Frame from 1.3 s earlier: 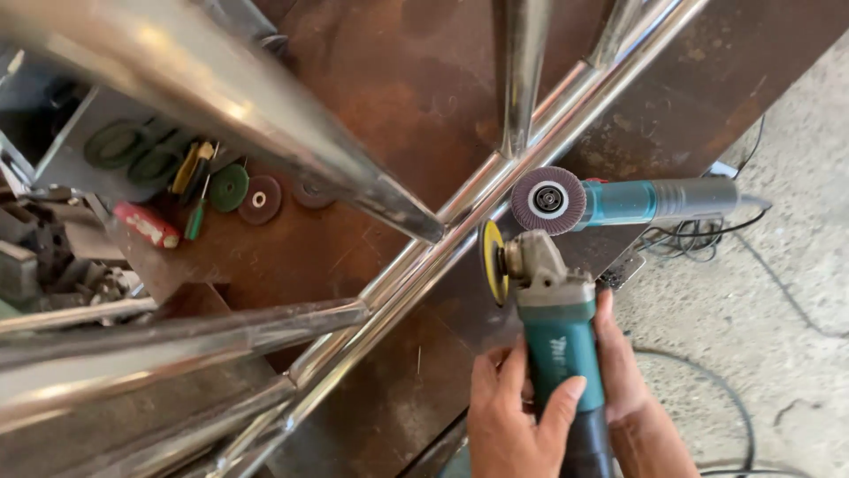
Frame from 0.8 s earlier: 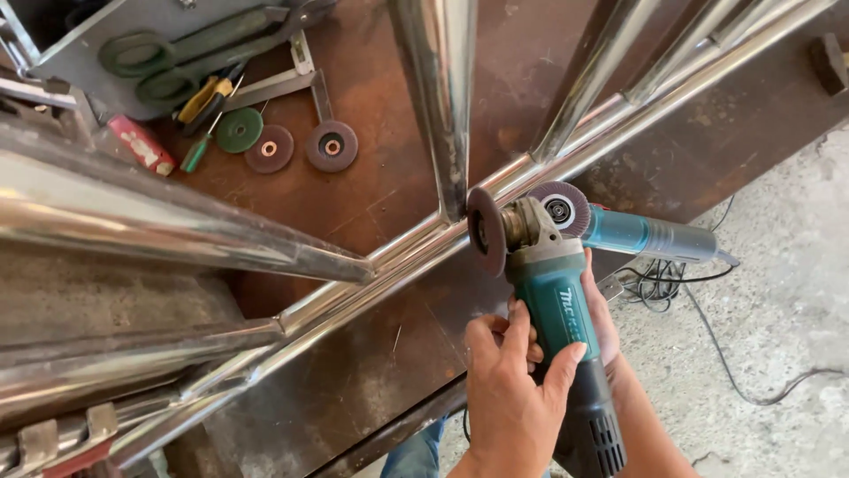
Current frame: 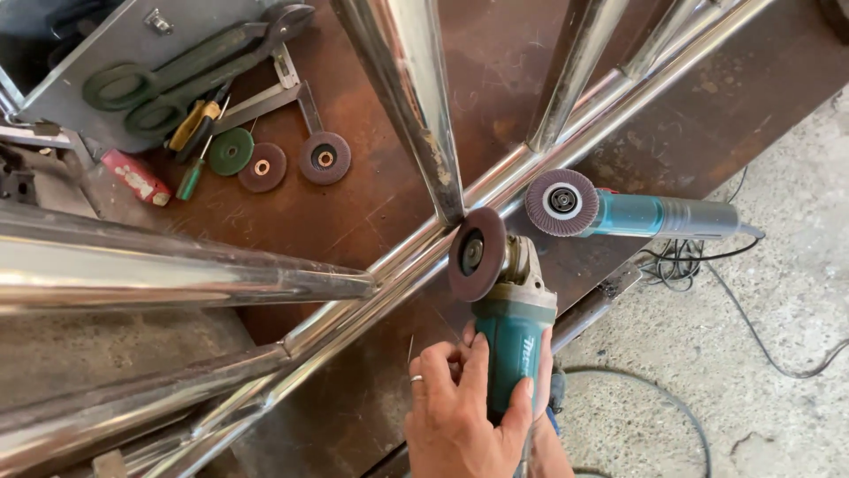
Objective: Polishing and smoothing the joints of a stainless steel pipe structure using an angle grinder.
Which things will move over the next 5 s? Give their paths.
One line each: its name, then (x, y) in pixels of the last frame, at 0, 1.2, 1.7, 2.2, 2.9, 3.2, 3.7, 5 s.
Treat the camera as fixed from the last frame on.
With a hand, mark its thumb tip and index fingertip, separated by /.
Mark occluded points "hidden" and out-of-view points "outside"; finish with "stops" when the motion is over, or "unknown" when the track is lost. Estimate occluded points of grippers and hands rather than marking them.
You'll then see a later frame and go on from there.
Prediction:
dark teal Makita angle grinder: (509, 339) (502, 339) (493, 338) (720, 359) (789, 184) (678, 169) (647, 141) (740, 463)
teal and grey angle grinder with flap disc: (637, 215) (637, 215) (637, 215) (637, 215) (621, 230) (601, 337) (527, 446) outside
left hand: (522, 389)/(487, 341) (508, 401)/(478, 349) (494, 404)/(469, 346) outside/(624, 420) (618, 245)/(619, 217) (598, 352)/(607, 316) (532, 415)/(532, 389) outside

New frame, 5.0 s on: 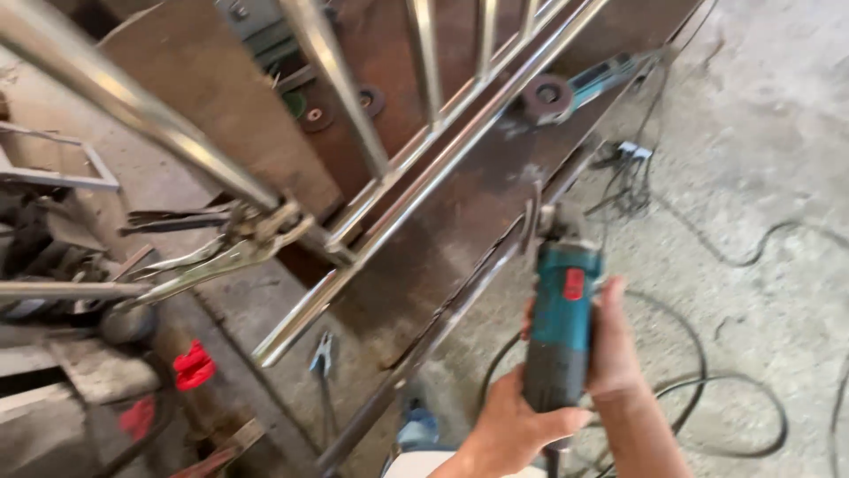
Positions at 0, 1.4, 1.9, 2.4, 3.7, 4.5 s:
teal and grey angle grinder with flap disc: (562, 312) (331, 308) (334, 304) (334, 304) (337, 299) (345, 302)
left hand: (576, 418)/(565, 391) (338, 331)/(359, 354) (341, 331)/(365, 351) (342, 329)/(365, 350) (344, 319)/(375, 337) (357, 313)/(392, 329)
right hand: (630, 278)/(540, 282) (343, 338)/(357, 341) (345, 336)/(368, 339) (348, 337)/(368, 341) (358, 330)/(373, 333) (371, 331)/(392, 328)

